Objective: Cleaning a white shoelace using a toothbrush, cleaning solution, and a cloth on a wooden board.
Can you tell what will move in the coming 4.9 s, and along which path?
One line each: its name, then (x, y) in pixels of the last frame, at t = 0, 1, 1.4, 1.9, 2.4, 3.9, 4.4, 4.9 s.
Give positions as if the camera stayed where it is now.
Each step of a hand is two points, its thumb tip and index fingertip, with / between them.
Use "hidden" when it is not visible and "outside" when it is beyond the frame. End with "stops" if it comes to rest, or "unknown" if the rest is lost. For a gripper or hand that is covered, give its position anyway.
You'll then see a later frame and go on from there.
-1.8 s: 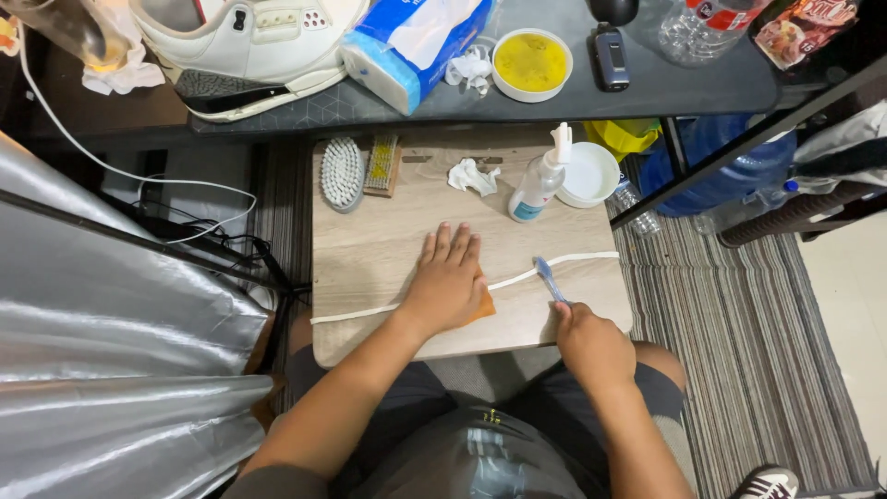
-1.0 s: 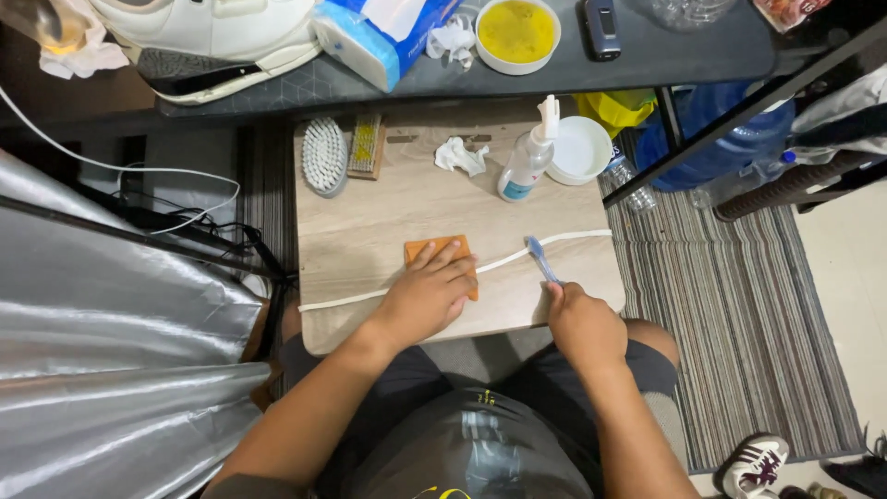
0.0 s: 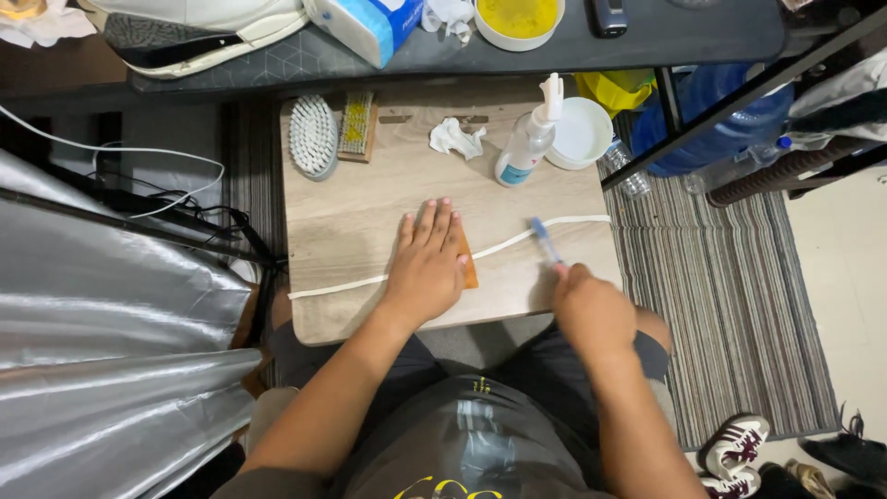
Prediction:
blue toothbrush: (554, 258) (547, 266) (514, 275) (510, 274) (515, 272) (538, 266) (523, 270) (510, 274)
right hand: (562, 274)/(578, 291) (554, 280)/(566, 300) (521, 286)/(536, 305) (520, 286)/(534, 301) (526, 284)/(540, 300) (544, 280)/(556, 297) (529, 284)/(546, 300) (514, 288)/(535, 304)

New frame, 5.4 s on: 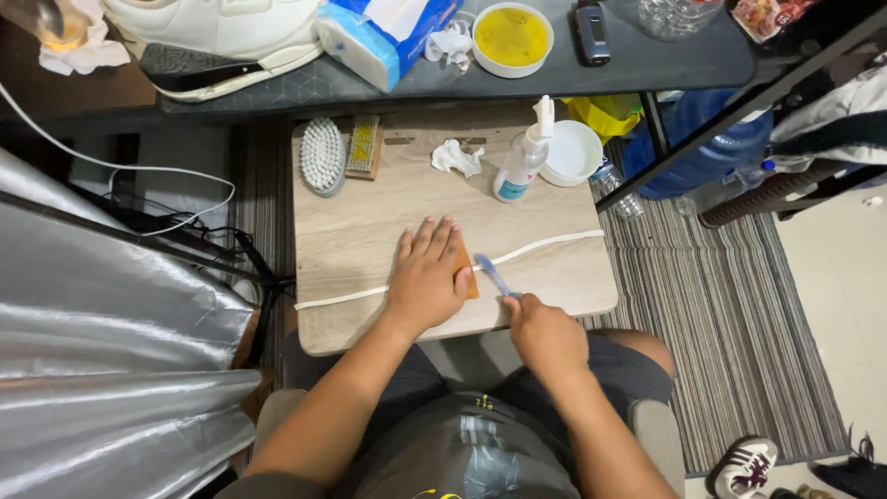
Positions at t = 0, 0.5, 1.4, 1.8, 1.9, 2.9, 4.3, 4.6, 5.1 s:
blue toothbrush: (504, 290) (501, 295) (541, 273) (526, 281) (532, 278) (517, 286) (505, 294) (532, 277) (536, 276)
right hand: (510, 300)/(529, 316) (509, 303)/(522, 320) (548, 285)/(564, 304) (531, 292)/(546, 309) (536, 288)/(551, 306) (522, 294)/(538, 311) (512, 302)/(526, 313) (538, 285)/(549, 299) (543, 283)/(554, 298)

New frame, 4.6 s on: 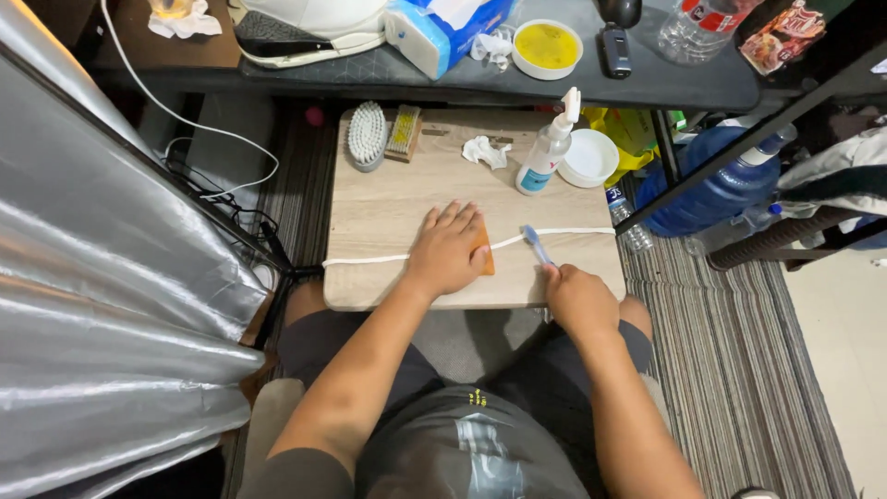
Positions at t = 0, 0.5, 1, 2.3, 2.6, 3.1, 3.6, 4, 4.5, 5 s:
blue toothbrush: (546, 261) (549, 263) (541, 265) (533, 249) (514, 249) (535, 242) (547, 242) (537, 243) (533, 245) (517, 246)
folded orange cloth: (462, 245) (462, 246) (464, 243) (458, 211) stops
white shoelace: (470, 249) (472, 250) (470, 249) (473, 221) stops
left hand: (487, 248)/(481, 217) (487, 249)/(480, 218) (487, 248)/(481, 216) (484, 238)/(480, 204) (483, 241)/(474, 199) (477, 232)/(476, 205) stops
right hand: (551, 265)/(559, 285) (555, 267)/(564, 287) (545, 267)/(555, 286) (535, 251)/(546, 273) (516, 253)/(528, 273) (537, 250)/(548, 267) (549, 245)/(559, 266) (538, 247)/(550, 269) (537, 251)/(551, 270) (520, 249)/(534, 267)

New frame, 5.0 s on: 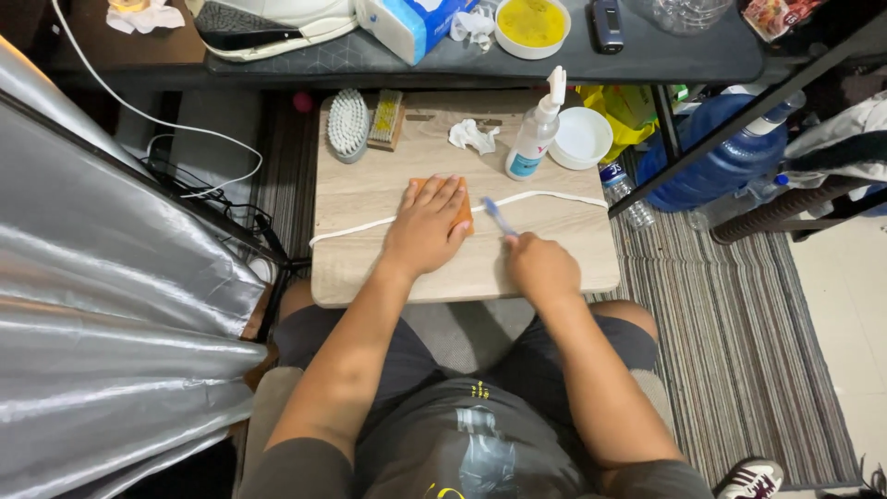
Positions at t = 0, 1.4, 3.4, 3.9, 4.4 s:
right hand: (511, 237)/(528, 254) (517, 238)/(533, 256) (820, 81)/(722, 54) unknown

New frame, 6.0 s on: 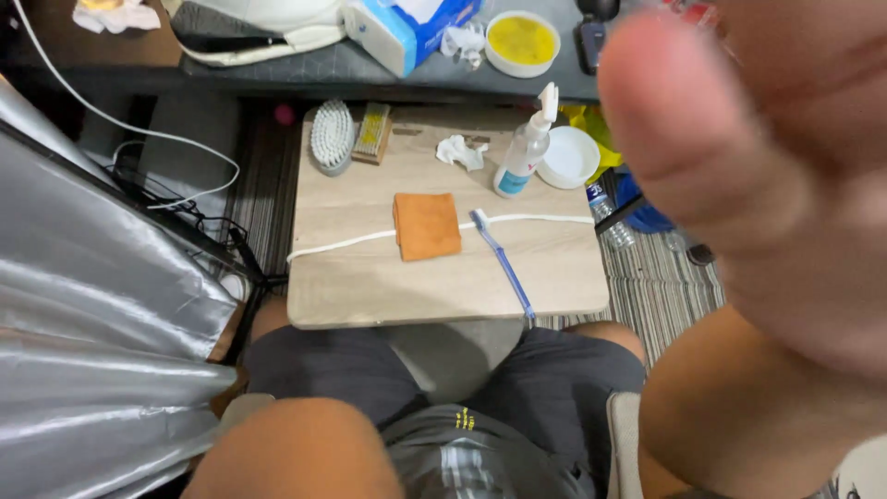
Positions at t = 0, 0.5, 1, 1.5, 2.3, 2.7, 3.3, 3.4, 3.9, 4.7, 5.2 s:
blue toothbrush: (503, 262) (503, 254) (487, 259) (531, 241) (489, 253) (533, 244) (532, 243) (501, 247) (527, 240) (509, 246) (484, 255)
left hand: (492, 488)/(523, 452) (447, 262)/(455, 235) (454, 235)/(449, 219) (456, 231)/(453, 203) (456, 229)/(452, 202) (456, 229)/(452, 202) (455, 227)/(452, 202) (456, 226)/(452, 202) (454, 227)/(452, 202) stops
right hand: (831, 138)/(779, 0) (501, 279)/(518, 261) (501, 272)/(495, 252) (538, 262)/(534, 243) (503, 279)/(497, 250) (537, 269)/(537, 243) (538, 271)/(534, 239) (515, 275)/(508, 242) (532, 276)/(529, 241) (524, 268)/(518, 240) (498, 284)/(494, 254)

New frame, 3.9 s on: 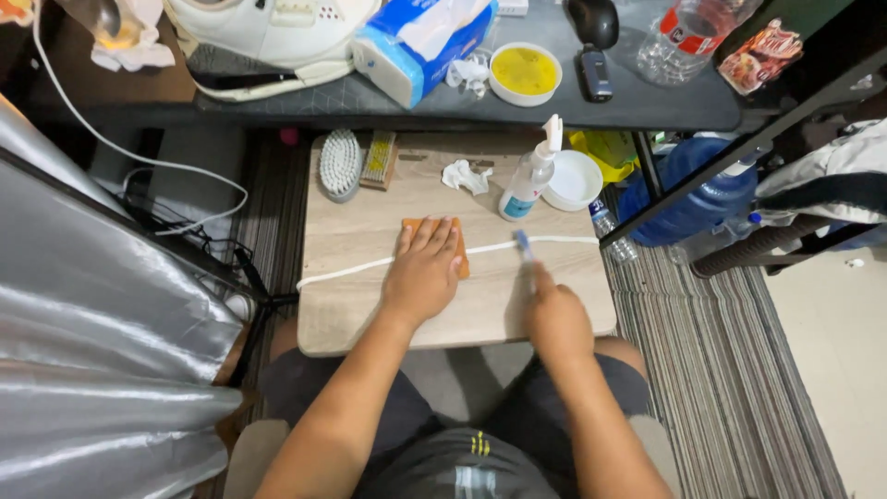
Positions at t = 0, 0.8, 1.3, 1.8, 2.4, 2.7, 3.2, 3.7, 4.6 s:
blue toothbrush: (531, 269) (513, 276) (489, 285) (537, 278) (537, 271) (486, 283) (481, 284) (493, 279) (521, 279)
right hand: (537, 305)/(533, 270) (530, 297)/(522, 269) (504, 314)/(499, 283) (542, 311)/(540, 277) (541, 304)/(539, 273) (502, 315)/(496, 281) (501, 311)/(496, 280) (507, 306)/(502, 277) (529, 301)/(524, 277)

